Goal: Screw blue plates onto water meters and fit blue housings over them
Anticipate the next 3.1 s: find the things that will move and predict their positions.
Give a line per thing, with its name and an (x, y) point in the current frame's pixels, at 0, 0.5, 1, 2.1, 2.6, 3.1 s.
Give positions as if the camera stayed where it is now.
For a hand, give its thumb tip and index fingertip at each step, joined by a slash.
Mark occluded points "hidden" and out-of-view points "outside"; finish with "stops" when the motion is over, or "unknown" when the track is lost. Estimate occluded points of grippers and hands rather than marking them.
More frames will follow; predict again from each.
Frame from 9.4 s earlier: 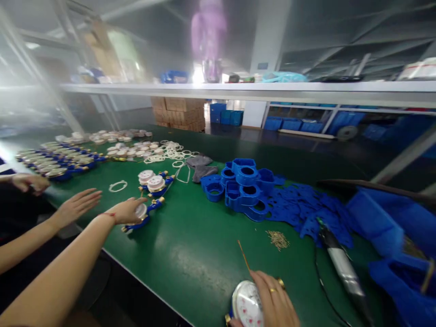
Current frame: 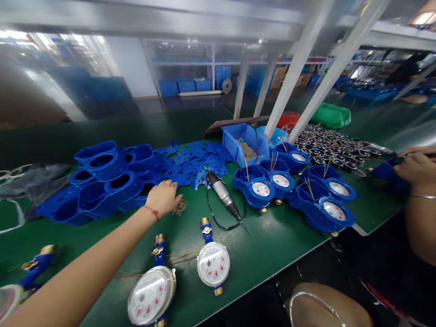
flat blue plastic plate: hidden hidden (178, 194) (207, 232) stops
flat blue plastic plate: hidden hidden (167, 202) (85, 307) (90, 305) (94, 303)
left hand: (181, 195)/(177, 189) (179, 170)/(175, 173) (171, 197)/(168, 195) (86, 283)/(76, 284) unknown

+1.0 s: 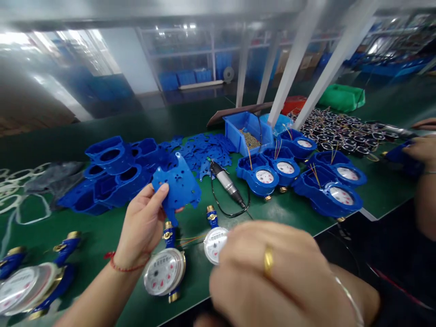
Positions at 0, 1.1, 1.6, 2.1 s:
flat blue plastic plate: (181, 183) (213, 219) stops
flat blue plastic plate: (172, 190) (108, 281) (112, 280) (115, 278)
left hand: (175, 185)/(173, 184) (107, 262)/(99, 263) unknown
right hand: (200, 279)/(206, 256) (218, 214)/(215, 209) stops

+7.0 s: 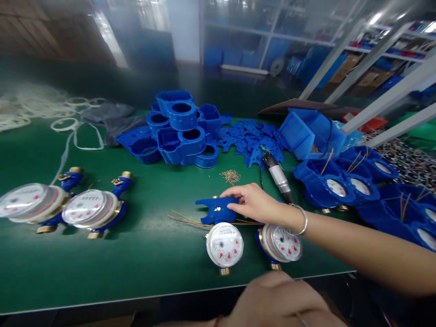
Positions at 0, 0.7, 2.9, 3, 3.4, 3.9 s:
water meter with white dial: (225, 244) (221, 236) (214, 246) (217, 248) (212, 248) (212, 248)
black and silver electric screwdriver: (278, 176) (278, 176) (278, 176) (278, 176) (275, 170) (316, 149)
left hand: (304, 318)/(294, 291) (240, 255)/(246, 251) (231, 252)/(234, 237) (229, 251)/(233, 235) (224, 223)/(222, 207) (233, 177)/(231, 172)

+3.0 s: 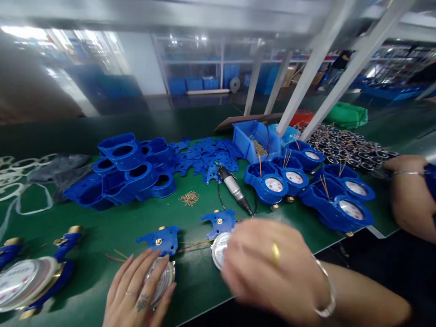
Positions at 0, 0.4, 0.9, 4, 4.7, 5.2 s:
black and silver electric screwdriver: (233, 187) (228, 180) (240, 159) (304, 191) (257, 172) (247, 176)
left hand: (167, 279)/(169, 261) (151, 253)/(153, 237) (192, 198)/(189, 193) (226, 246)/(226, 244) (246, 246)/(250, 246) (247, 246)/(246, 248)
right hand: (218, 228)/(216, 218) (229, 189)/(233, 173) (235, 168)/(249, 152) (338, 170)/(308, 155) (240, 180)/(236, 169) (226, 185)/(225, 175)

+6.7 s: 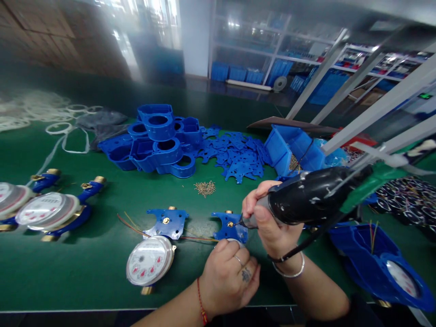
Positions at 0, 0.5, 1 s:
water meter with white dial: (230, 249) (231, 249) (238, 265)
black and silver electric screwdriver: hidden (307, 200) (373, 249)
left hand: (257, 266)/(256, 268) (260, 269)/(258, 268) (199, 215)/(222, 214)

